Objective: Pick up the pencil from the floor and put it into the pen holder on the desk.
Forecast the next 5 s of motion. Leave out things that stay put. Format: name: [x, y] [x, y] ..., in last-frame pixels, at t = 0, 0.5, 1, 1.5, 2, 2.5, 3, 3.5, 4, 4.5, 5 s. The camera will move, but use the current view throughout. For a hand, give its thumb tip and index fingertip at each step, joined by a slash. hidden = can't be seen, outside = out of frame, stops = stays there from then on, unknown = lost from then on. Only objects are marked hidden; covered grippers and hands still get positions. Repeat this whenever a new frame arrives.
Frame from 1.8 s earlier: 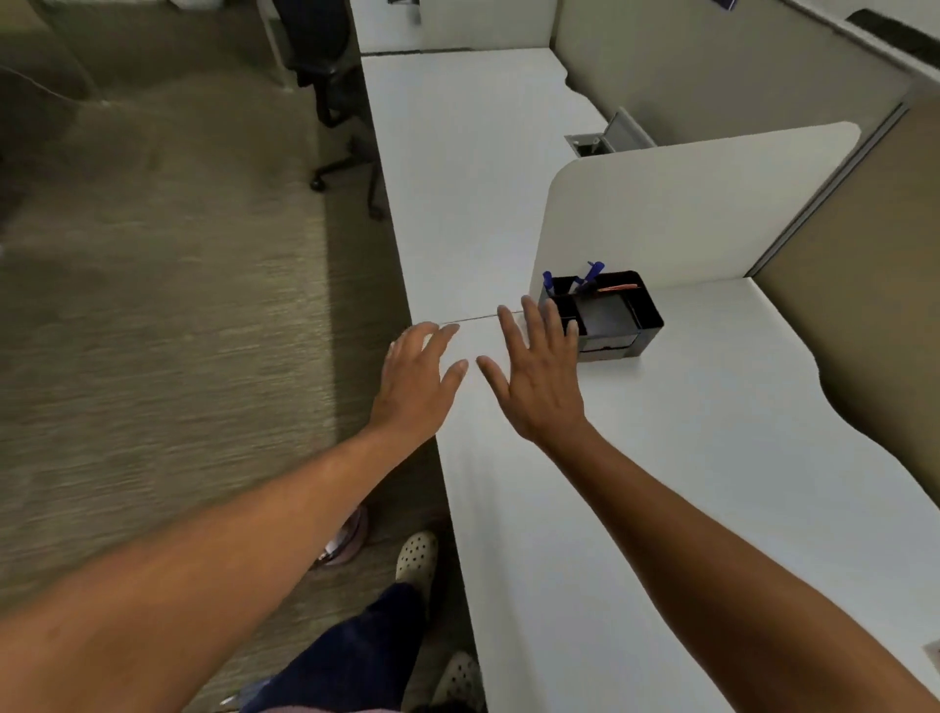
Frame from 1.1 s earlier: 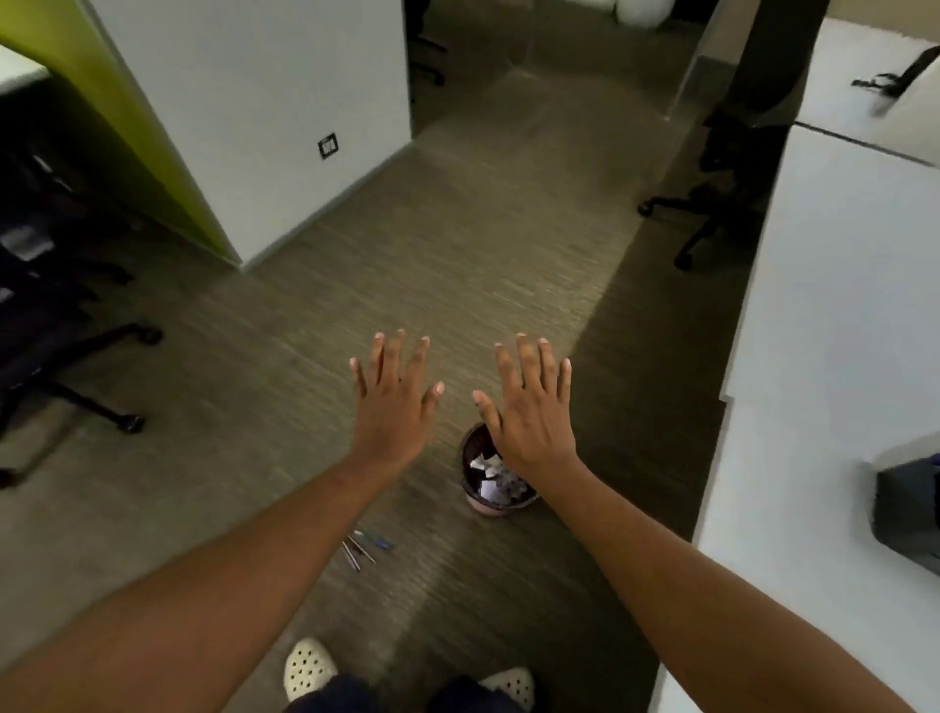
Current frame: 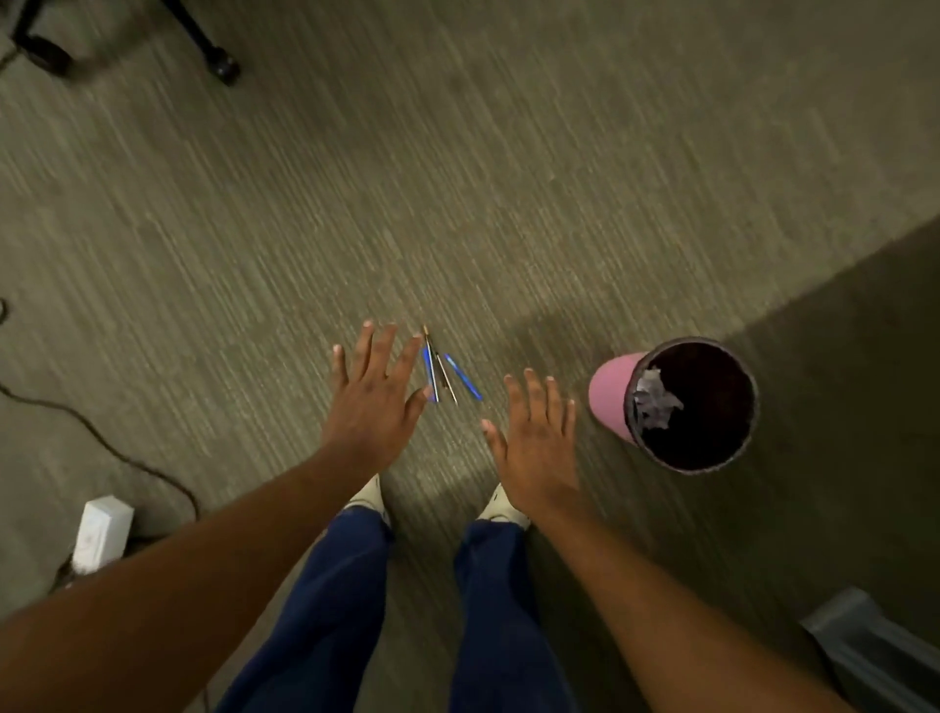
black pencil with yellow end: [430, 360] [430, 360] [430, 360] [434, 361] [415, 375] [408, 376] [412, 369] [477, 339] outside hidden hidden
long silver and black striped pencil: [433, 372] [433, 372] [433, 372] [433, 372] [433, 372] [435, 365] [440, 369] [502, 341] outside outside outside
short silver and black striped pencil: [446, 379] [446, 379] [446, 379] [446, 379] [435, 383] [418, 376] [422, 370] [487, 346] outside outside outside
left hand: [426, 386]/[412, 335] [422, 387]/[417, 356] [418, 402]/[411, 382] [431, 387]/[428, 383] [424, 389]/[430, 396] [418, 395]/[421, 396] [421, 392]/[425, 395] [489, 377]/[495, 380] outside unknown
right hand: [488, 418]/[513, 380] [447, 402]/[461, 378] [448, 379]/[449, 372] [435, 392]/[444, 392] [429, 378]/[433, 379] [432, 385]/[439, 386] [434, 392]/[436, 395] [480, 396]/[489, 386] outside unknown

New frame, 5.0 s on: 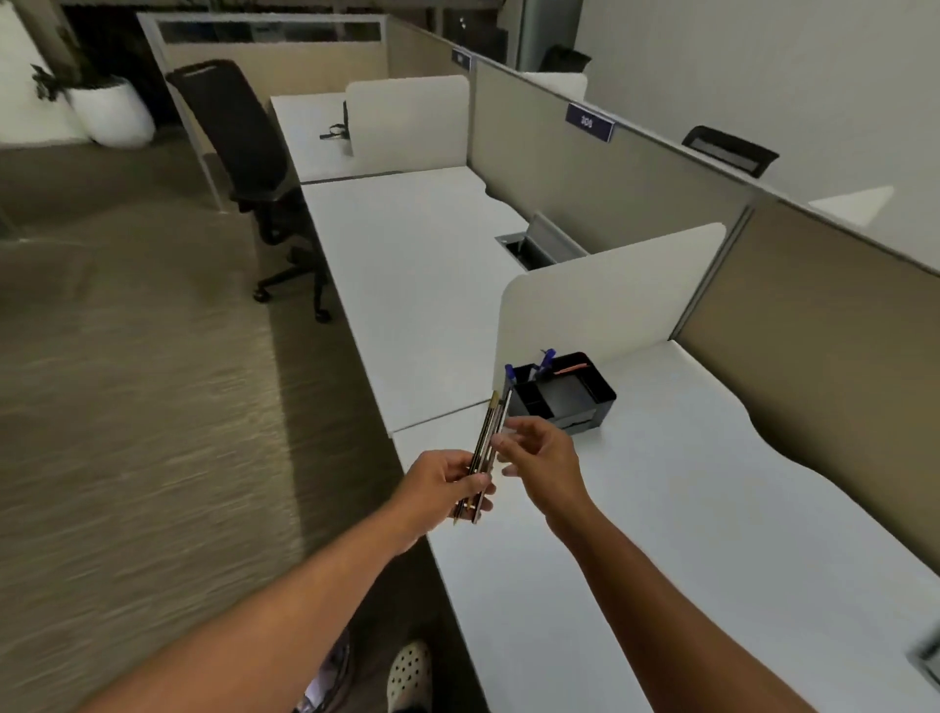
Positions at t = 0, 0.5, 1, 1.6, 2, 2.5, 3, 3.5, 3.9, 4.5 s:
black pencil with yellow end: [479, 453] [513, 434] [466, 438] [462, 442] [486, 443] [490, 437] [478, 430] [479, 424] [512, 426] [550, 349]
long silver and black striped pencil: [492, 453] [528, 430] [558, 354] [528, 376] [536, 362] hidden hidden hidden hidden hidden
short silver and black striped pencil: [483, 459] [519, 432] [473, 434] [468, 436] [489, 435] [514, 419] [538, 370] [535, 379] [534, 370] [534, 370]
left hand: [484, 477]/[489, 470] [524, 456]/[523, 450] [473, 457]/[475, 449] [470, 460]/[471, 452] [494, 457]/[493, 448] [499, 457]/[498, 447] [484, 452]/[483, 445] [486, 446]/[486, 438] [510, 457]/[509, 448] [502, 458]/[488, 431]
right hand: [496, 435]/[503, 420] [537, 397]/[541, 373] [572, 334]/[573, 318] [539, 368]/[528, 363] [524, 398]/[523, 386] [522, 408]/[522, 388] [543, 362]/[543, 347] [544, 387]/[543, 370] [514, 421]/[518, 409] [552, 341]/[559, 331]

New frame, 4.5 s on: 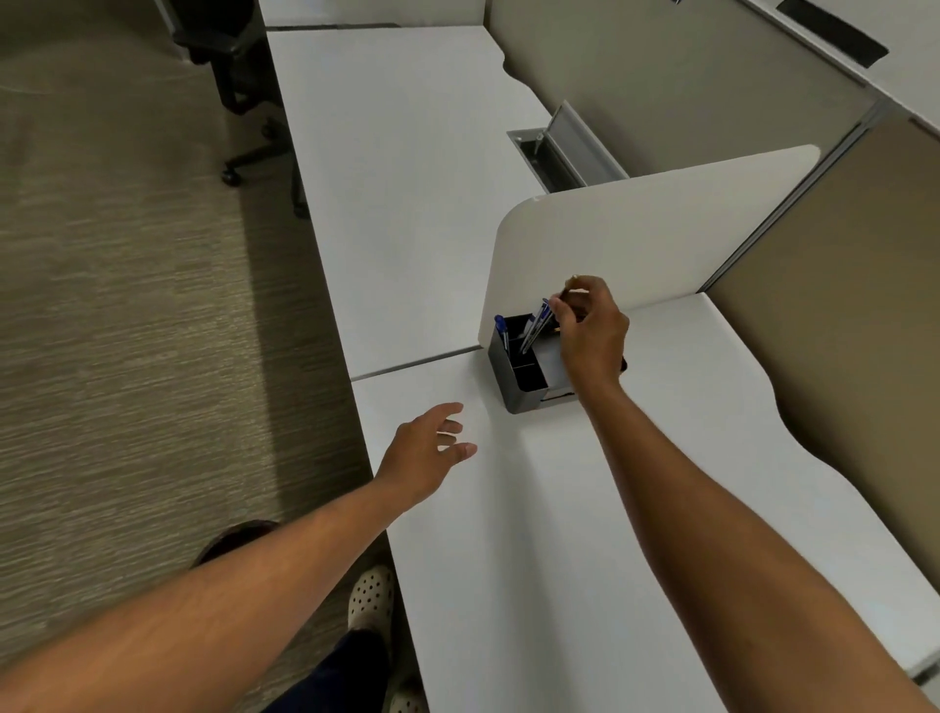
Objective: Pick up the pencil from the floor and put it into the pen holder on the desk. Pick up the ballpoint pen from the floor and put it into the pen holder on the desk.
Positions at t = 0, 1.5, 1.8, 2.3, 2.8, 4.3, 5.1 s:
left hand: [473, 444]/[461, 405] [250, 520]/[219, 466] outside outside outside outside outside
right hand: [557, 299]/[568, 286] [275, 517]/[308, 445] outside outside outside outside outside

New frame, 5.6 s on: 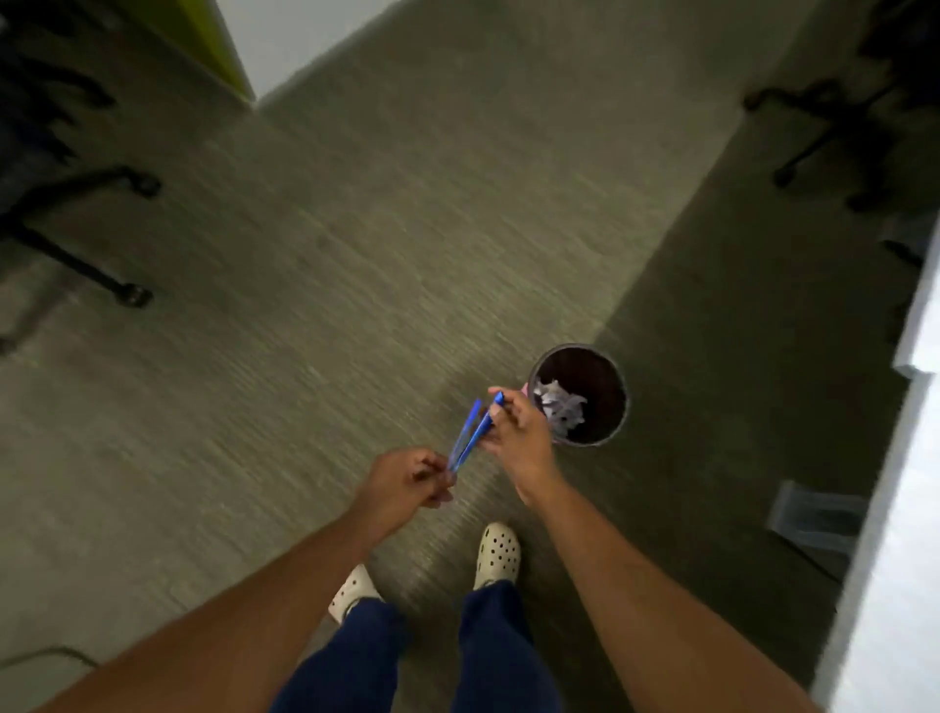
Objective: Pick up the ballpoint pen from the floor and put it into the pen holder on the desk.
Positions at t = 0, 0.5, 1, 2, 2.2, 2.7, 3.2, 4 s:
clear ballpoint pen with blue cap: [463, 435] [709, 431] outside outside outside outside outside outside
blue ballpoint pen: [477, 434] [733, 421] outside outside outside outside outside outside
left hand: [447, 484]/[446, 477] [691, 491]/[695, 467] outside outside outside outside outside outside
right hand: [494, 412]/[489, 398] [742, 426]/[762, 393] outside outside outside outside outside outside

